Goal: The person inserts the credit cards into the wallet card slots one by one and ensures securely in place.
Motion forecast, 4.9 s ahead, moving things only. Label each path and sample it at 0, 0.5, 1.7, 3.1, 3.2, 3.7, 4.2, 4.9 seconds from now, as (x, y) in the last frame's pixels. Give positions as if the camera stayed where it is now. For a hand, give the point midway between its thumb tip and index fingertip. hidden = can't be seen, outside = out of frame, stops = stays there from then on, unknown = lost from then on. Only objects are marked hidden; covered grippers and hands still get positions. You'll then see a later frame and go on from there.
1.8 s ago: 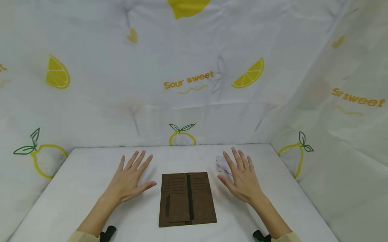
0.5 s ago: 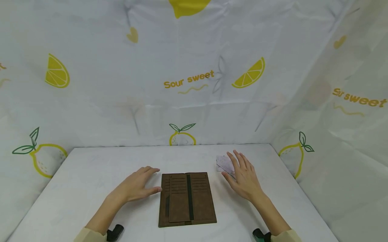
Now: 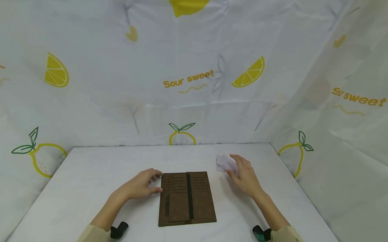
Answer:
pale pink floral card: (229, 164) (229, 164) (230, 166) (229, 166) (228, 165) (224, 166) (219, 166) (212, 170)
left hand: (167, 184) (165, 179) (166, 181) (167, 177) stops
right hand: (234, 164) (238, 165) (237, 165) (237, 159) (236, 159) (232, 158) (228, 159) (221, 162)

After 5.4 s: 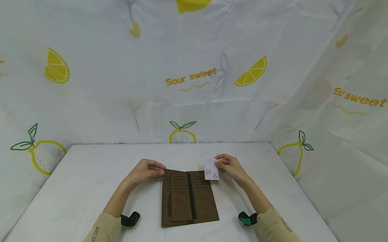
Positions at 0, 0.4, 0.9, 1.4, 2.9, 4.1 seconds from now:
pale pink floral card: (212, 169) (210, 171) (205, 174) (203, 173) (200, 179) (200, 181)
right hand: (220, 162) (218, 163) (214, 167) (213, 166) (209, 170) (209, 174)

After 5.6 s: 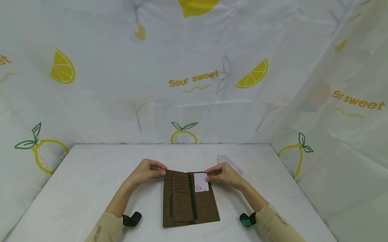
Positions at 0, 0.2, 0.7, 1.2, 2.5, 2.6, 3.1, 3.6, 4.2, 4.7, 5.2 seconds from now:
right hand: (210, 178) (210, 179) (210, 181) (209, 184) (209, 185) (209, 186) (210, 188) (214, 177) (229, 164) (234, 163) (234, 165)

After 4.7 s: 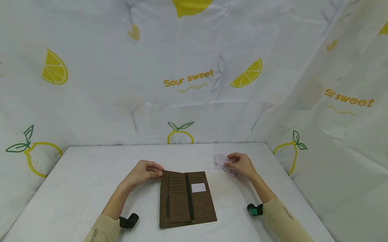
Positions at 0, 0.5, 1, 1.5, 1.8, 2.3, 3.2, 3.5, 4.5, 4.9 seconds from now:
pale pink floral card: (227, 165) (227, 165) (228, 165) (230, 167) (228, 165) (219, 164) (209, 165) (202, 167) (183, 174) (178, 176)
right hand: (230, 162) (230, 164) (231, 163) (233, 160) (231, 158) (224, 157) (214, 158) (207, 160) (187, 165) (183, 166)

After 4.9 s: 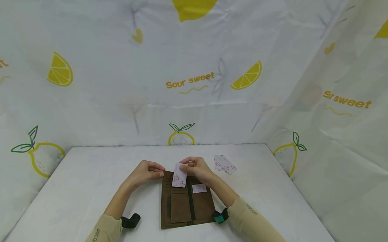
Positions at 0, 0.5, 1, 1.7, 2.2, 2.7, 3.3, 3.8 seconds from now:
pale pink floral card: (180, 175) (179, 181) (180, 183) (179, 185) (179, 186) (179, 186) (179, 187) (180, 190)
right hand: (184, 167) (181, 172) (182, 175) (181, 178) (181, 181) (181, 175) (180, 178) (181, 185)

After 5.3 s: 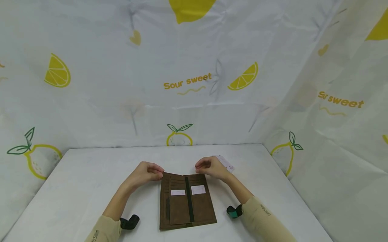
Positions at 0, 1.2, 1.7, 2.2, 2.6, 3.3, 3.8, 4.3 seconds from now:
pale pink floral card: (225, 163) (225, 163) (225, 163) (224, 165) (226, 166) (222, 163) (218, 163) (212, 164)
right hand: (201, 170) (225, 161) (225, 162) (225, 161) (229, 159) (228, 154) (226, 154) (219, 156)

